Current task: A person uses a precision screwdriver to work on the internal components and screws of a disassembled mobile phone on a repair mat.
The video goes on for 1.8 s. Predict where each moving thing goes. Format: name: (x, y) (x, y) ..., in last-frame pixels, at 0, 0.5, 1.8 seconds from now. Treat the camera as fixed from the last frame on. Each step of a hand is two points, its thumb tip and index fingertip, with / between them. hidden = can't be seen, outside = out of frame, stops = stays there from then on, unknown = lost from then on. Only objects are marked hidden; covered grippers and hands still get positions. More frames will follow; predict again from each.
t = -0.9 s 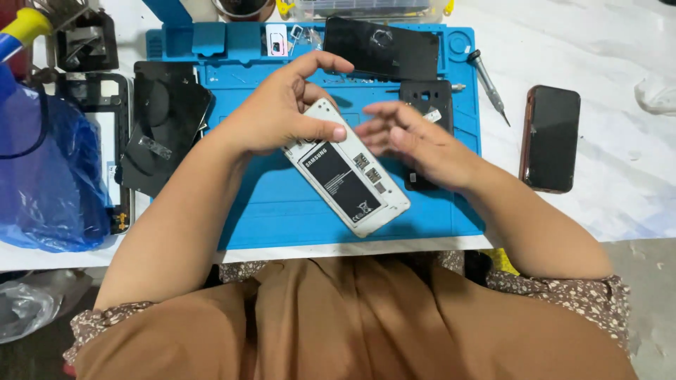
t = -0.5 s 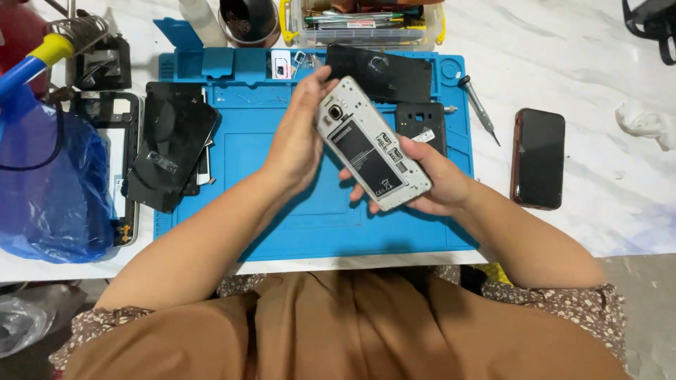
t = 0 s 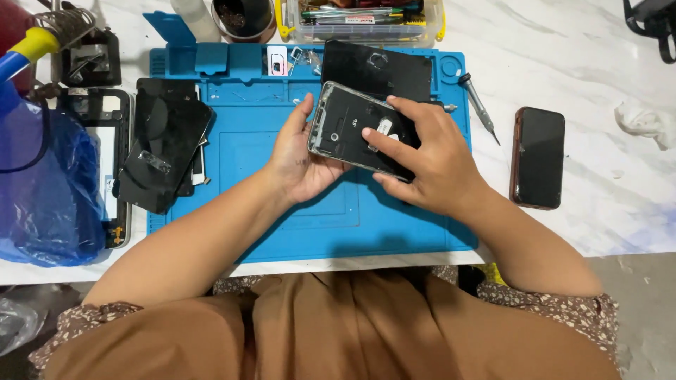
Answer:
disassembled Samsung phone: (368, 132) (369, 135) (404, 96)
left hand: (311, 99)/(353, 108) (320, 104)/(354, 110) (341, 119)/(360, 110)
right hand: (375, 170)/(365, 132) (375, 170)/(364, 136) (440, 106)/(396, 97)

